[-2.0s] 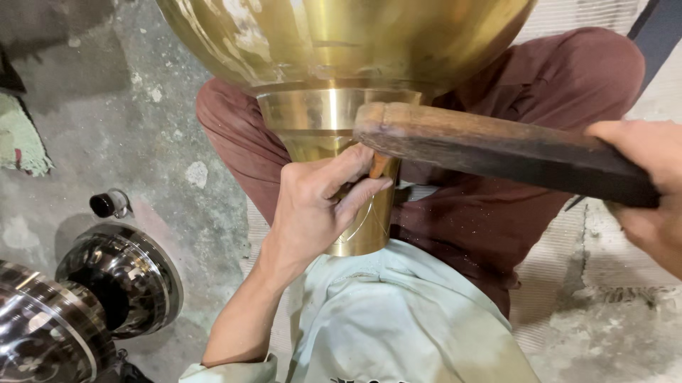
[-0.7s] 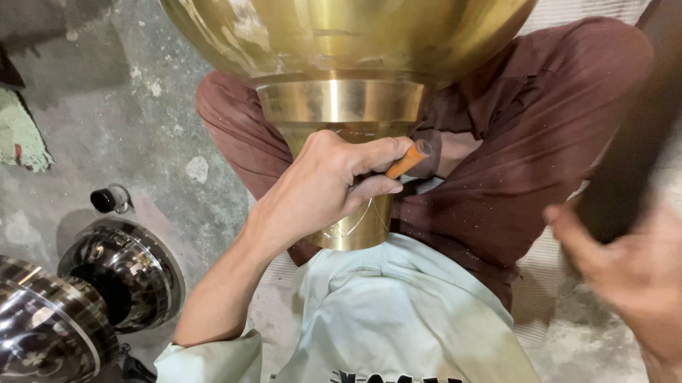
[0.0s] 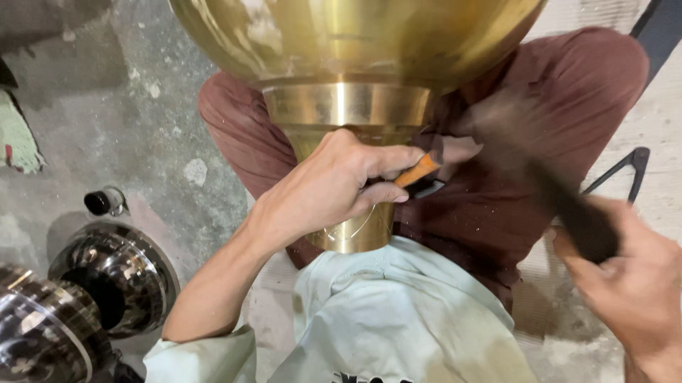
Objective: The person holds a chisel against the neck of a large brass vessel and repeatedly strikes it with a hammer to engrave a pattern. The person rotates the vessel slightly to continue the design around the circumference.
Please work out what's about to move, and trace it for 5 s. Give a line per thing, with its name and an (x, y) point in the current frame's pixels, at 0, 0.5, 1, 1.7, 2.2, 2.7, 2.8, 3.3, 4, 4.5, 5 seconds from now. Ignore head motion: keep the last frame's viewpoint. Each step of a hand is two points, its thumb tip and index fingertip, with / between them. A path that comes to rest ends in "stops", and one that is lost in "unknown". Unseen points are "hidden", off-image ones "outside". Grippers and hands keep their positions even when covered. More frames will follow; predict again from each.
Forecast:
orange-handled chisel: (415, 172) (420, 181) (419, 188) (417, 199) (420, 208) (419, 218) (420, 219) (418, 229) (417, 237) (415, 246) (411, 251)
dark wooden mallet stick: (549, 186) (528, 201) (521, 207) (631, 236) (638, 249) (653, 263) (538, 229) (539, 236) (542, 237) (549, 248) (608, 277)
left hand: (404, 198)/(420, 159) (409, 211)/(434, 167) (407, 215)/(431, 175) (401, 226)/(426, 184) (400, 235)/(428, 192) (398, 240)/(431, 199) (396, 244)/(426, 203) (393, 253)/(426, 213) (392, 265)/(419, 231) (389, 273)/(425, 240) (386, 278)/(418, 243)
right hand: (543, 238)/(559, 203) (552, 248)/(569, 220) (548, 260)/(573, 230) (538, 261)/(568, 232) (540, 269)/(569, 254) (558, 279)/(584, 274) (565, 282)/(595, 257) (556, 284)/(589, 257) (561, 290)/(596, 271) (565, 302)/(590, 273) (571, 309)/(592, 288)

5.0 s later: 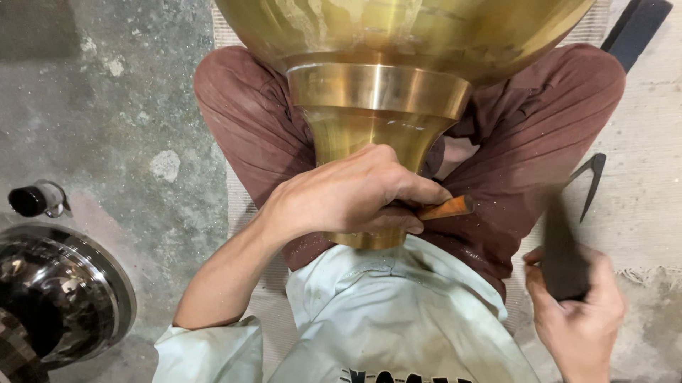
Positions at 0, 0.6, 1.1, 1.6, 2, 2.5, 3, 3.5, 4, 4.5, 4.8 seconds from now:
orange-handled chisel: (442, 210) (440, 215) (430, 221) (333, 121) (353, 128) (322, 120) (302, 169) (304, 175) (305, 172) stops
dark wooden mallet stick: (562, 245) (522, 243) (566, 267) (582, 211) (564, 204) (550, 196) (562, 161) (529, 155) (260, 180) (275, 119) (355, 90)
large brass vessel: (389, 59) (389, 59) (389, 59) (384, 57) (385, 50) (382, 41) (379, 27) (363, 25) stops
left hand: (418, 232)/(449, 204) (413, 232)/(447, 203) (410, 239)/(446, 207) (348, 144)/(345, 107) (366, 155)/(366, 113) (350, 137)/(331, 103) (338, 166)/(309, 169) (337, 171)/(316, 173) (329, 183)/(322, 184) (339, 173)/(322, 168) (340, 168)/(326, 160)
right hand: (533, 270)/(550, 253) (525, 290)/(549, 265) (545, 284)/(565, 266) (523, 261)/(547, 249) (511, 252)/(530, 240) (502, 245)/(521, 233) (540, 215)/(579, 186) (636, 165)/(631, 112) (497, 78)/(411, 17) (496, 48)/outside (546, 25)/outside

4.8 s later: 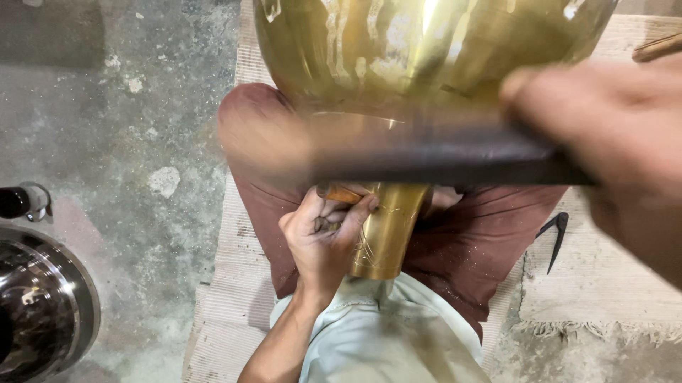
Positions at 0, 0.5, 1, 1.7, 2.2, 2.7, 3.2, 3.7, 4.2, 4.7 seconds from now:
orange-handled chisel: (342, 195) (350, 187) (369, 184) (397, 182) (418, 194) (431, 215) (431, 177) (454, 214) (454, 222) (450, 233)
dark wooden mallet stick: (410, 149) (416, 112) (464, 105) (498, 170) (537, 207) (580, 257) (529, 250) (491, 264) (504, 263) (481, 284)
left hand: (369, 199)/(359, 191) (375, 196)/(367, 189) (385, 200)/(376, 185) (398, 208)/(396, 188) (409, 217)/(425, 188) (409, 232)/(430, 214) (416, 203)/(428, 177) (434, 224)/(472, 205) (429, 224)/(467, 212) (420, 230)/(457, 223)
right hand: (537, 136)/(499, 75) (554, 159)/(519, 97) (553, 168)/(528, 113) (558, 214)/(548, 172) (541, 249)/(552, 217) (510, 282)/(528, 273) (495, 290)/(518, 280) (466, 298)/(490, 283) (464, 301)/(488, 290) (475, 311)/(498, 295)

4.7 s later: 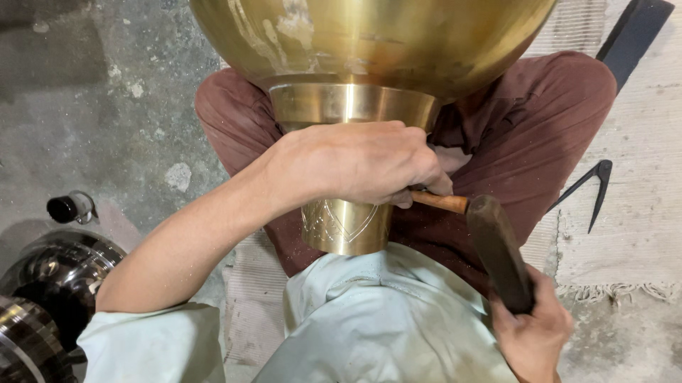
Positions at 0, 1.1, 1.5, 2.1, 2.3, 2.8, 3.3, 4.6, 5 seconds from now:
orange-handled chisel: (439, 201) (436, 183) (431, 173) (418, 163) (415, 160) (398, 155) (368, 159) (327, 175) (326, 179)
dark wooden mallet stick: (500, 255) (557, 243) (569, 233) (573, 232) (633, 197) (649, 127) (534, 140) (492, 124) (467, 119)
left hand: (403, 200)/(448, 189) (415, 180)/(458, 163) (402, 184)/(433, 158) (398, 186)/(423, 151) (396, 183)/(415, 147) (393, 179)/(398, 132) (372, 181)/(359, 143) (352, 177)/(334, 172) (354, 181)/(332, 175)
right hand: (493, 285)/(520, 266) (509, 272)/(528, 255) (525, 259)/(547, 242) (553, 247)/(578, 218) (558, 233)/(582, 210) (604, 233)/(604, 181) (619, 170)/(614, 136) (603, 139)/(585, 92) (577, 142)/(556, 100)

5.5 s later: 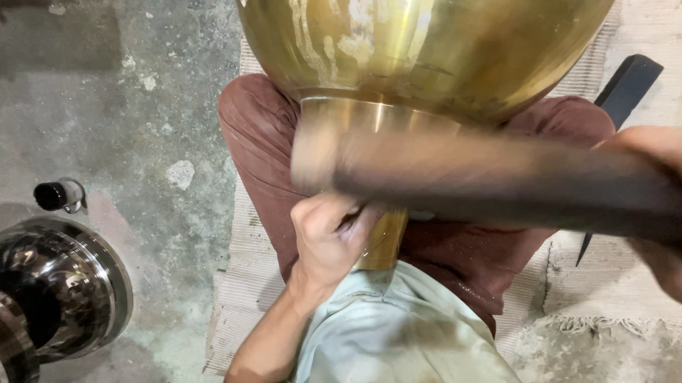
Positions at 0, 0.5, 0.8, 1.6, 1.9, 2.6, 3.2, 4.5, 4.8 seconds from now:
orange-handled chisel: (384, 187) (416, 177) (439, 189) (452, 216) (415, 179) (426, 201) (420, 186) hidden (264, 170)
dark wooden mallet stick: (485, 181) (612, 169) (529, 217) (512, 274) (525, 259) (514, 253) (628, 213) (429, 173) (652, 88)
left hand: (377, 204)/(371, 199) (416, 201)/(418, 165) (422, 218)/(442, 182) (420, 226)/(445, 209) (404, 207)/(433, 159) (406, 219)/(448, 187) (397, 208)/(427, 173) (361, 200)/(343, 184) (296, 173)/(276, 164)
right hand: (605, 198)/(594, 157) (594, 236)/(611, 200) (553, 281)/(580, 240) (501, 308)/(520, 297) (492, 295)/(520, 287) (518, 282)/(554, 266) (560, 257)/(585, 236) (548, 170)/(520, 110) (579, 193)/(603, 144)

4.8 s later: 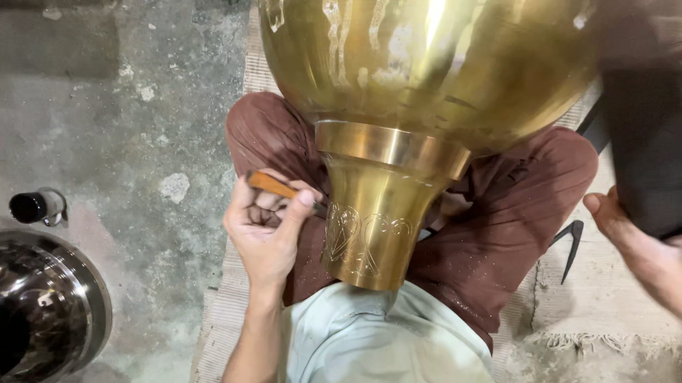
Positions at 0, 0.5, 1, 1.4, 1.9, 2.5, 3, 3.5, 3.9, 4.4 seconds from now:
orange-handled chisel: (279, 189) (408, 194) (413, 201) (429, 215) (418, 212) (396, 206) (402, 210) (394, 214) stops
dark wooden mallet stick: (645, 128) (579, 232) (529, 215) (599, 241) (611, 211) (631, 222) (499, 192) (462, 189) (596, 166) (602, 171)
left hand: (310, 193)/(290, 183) (406, 222)/(419, 174) (406, 231)/(424, 180) (412, 233)/(444, 195) (407, 236)/(425, 193) (395, 231)/(400, 182) (398, 236)/(410, 189) (395, 235)/(393, 194) (394, 238)/(393, 195) (394, 243)/(397, 200)
right hand: (580, 219)/(602, 175) (512, 269)/(532, 276) (515, 263)/(541, 246) (548, 264)/(577, 238) (590, 247)/(570, 228) (566, 213)/(589, 174) (550, 222)/(545, 190) (534, 210)/(520, 186) (518, 204)/(509, 181) (515, 209)/(515, 186)

